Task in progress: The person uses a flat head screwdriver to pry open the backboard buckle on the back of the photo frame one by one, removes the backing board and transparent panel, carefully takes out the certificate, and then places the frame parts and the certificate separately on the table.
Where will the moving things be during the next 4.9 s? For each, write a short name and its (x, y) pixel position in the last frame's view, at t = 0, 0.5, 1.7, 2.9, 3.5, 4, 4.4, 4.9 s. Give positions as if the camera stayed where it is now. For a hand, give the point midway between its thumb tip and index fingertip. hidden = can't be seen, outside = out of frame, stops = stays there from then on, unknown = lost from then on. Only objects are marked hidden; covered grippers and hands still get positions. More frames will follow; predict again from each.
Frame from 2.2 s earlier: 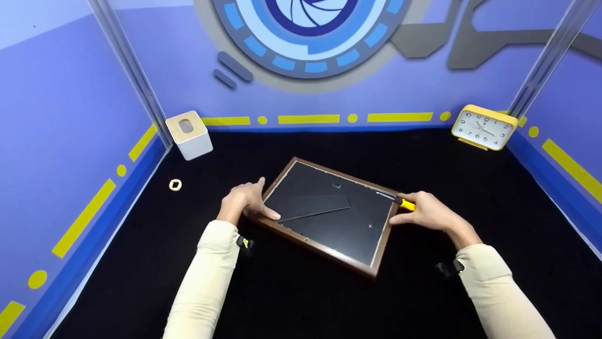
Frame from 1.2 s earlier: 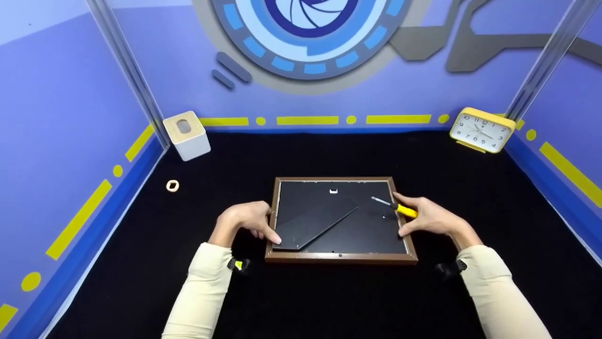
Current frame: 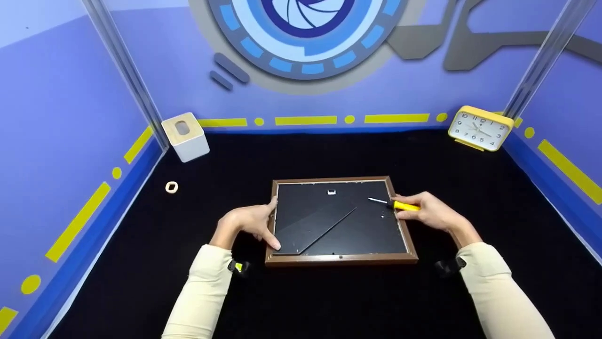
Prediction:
yellow-handled flat head screwdriver: (394, 204) (389, 187) (303, 214) (302, 212) (301, 214) (302, 214) (300, 213) (290, 207)
right hand: (396, 210) (391, 193) (312, 219) (312, 217) (310, 219) (310, 218) (310, 218) (302, 209)

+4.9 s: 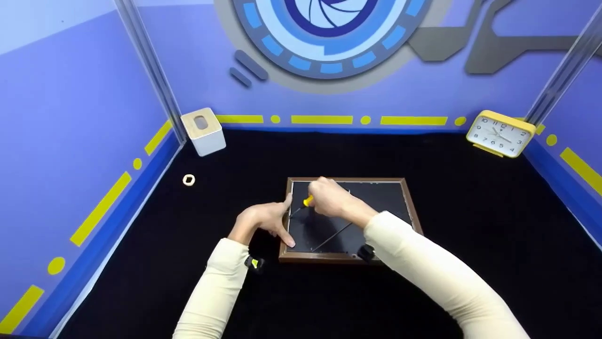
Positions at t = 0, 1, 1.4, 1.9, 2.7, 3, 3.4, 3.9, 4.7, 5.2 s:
yellow-handled flat head screwdriver: (306, 204) (301, 203) (299, 203) (325, 195) (417, 228) (424, 241) (420, 238) (422, 219) (403, 211) (390, 192)
left hand: (298, 220) (296, 234) (298, 219) (296, 220) (294, 211) (298, 197) (298, 193) (283, 206) (300, 211) (302, 232)
right hand: (317, 207) (281, 196) (303, 202) (341, 202) (411, 229) (418, 239) (415, 234) (415, 223) (406, 215) (394, 197)

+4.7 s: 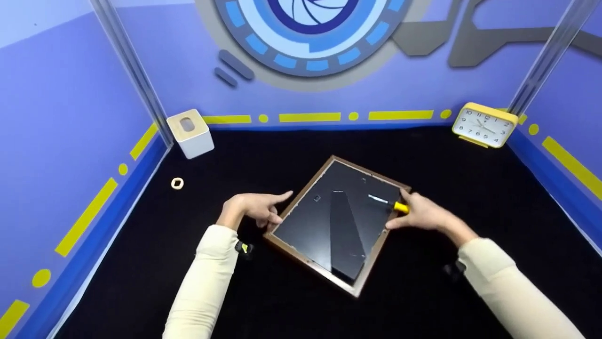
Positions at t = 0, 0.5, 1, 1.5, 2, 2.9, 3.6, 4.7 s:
yellow-handled flat head screwdriver: (393, 205) (380, 186) (376, 180) (378, 180) (381, 176) (359, 183) (332, 201) (325, 206)
left hand: (291, 210) (294, 231) (295, 250) (297, 248) (300, 218) stops
right hand: (396, 208) (384, 192) (380, 186) (380, 186) (387, 183) (366, 191) (341, 204) (337, 208)

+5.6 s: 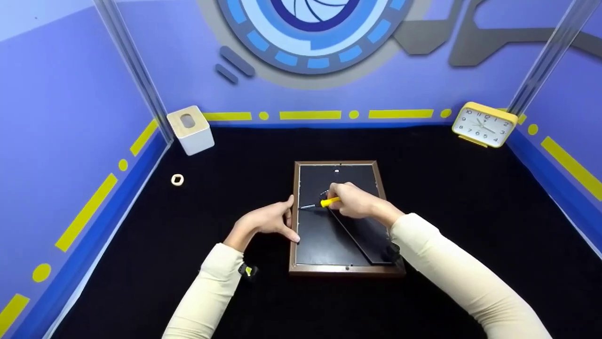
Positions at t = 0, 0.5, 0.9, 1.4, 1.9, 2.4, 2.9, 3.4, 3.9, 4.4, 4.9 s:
yellow-handled flat head screwdriver: (321, 203) (314, 203) (307, 199) (309, 192) (310, 185) (311, 179) (352, 188) (407, 184) (430, 201) (432, 207) (433, 208)
right hand: (333, 207) (330, 203) (324, 202) (307, 196) (301, 195) (334, 184) (366, 192) (419, 189) (438, 207) (442, 213) (443, 214)

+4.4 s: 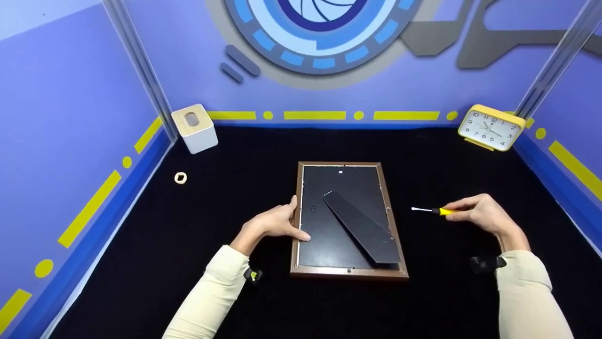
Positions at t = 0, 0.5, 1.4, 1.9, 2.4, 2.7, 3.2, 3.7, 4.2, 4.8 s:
yellow-handled flat head screwdriver: (439, 211) (440, 213) (443, 216) (448, 221) stops
black backing board with stand: (345, 217) (345, 217) (345, 217) (345, 217) (345, 217) (345, 217) (345, 217) (346, 216) (346, 212) (343, 204)
left hand: (306, 218) (306, 217) (305, 218) (305, 218) (305, 218) (305, 217) (304, 218) (304, 216) (313, 208) (310, 200)
right hand: (447, 216) (448, 218) (450, 209) (410, 195) (353, 221) (348, 228) (353, 224) (354, 223) (356, 219) (364, 217)

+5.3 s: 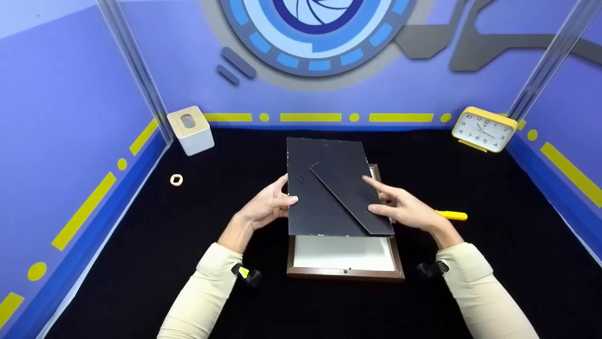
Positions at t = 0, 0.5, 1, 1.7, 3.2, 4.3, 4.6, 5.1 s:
black backing board with stand: (334, 186) (325, 176) (333, 167) (407, 142) (431, 159) stops
left hand: (302, 188) (295, 183) (292, 182) (298, 199) (301, 211) stops
right hand: (369, 197) (369, 205) (379, 193) (447, 168) (466, 179) (456, 186) stops

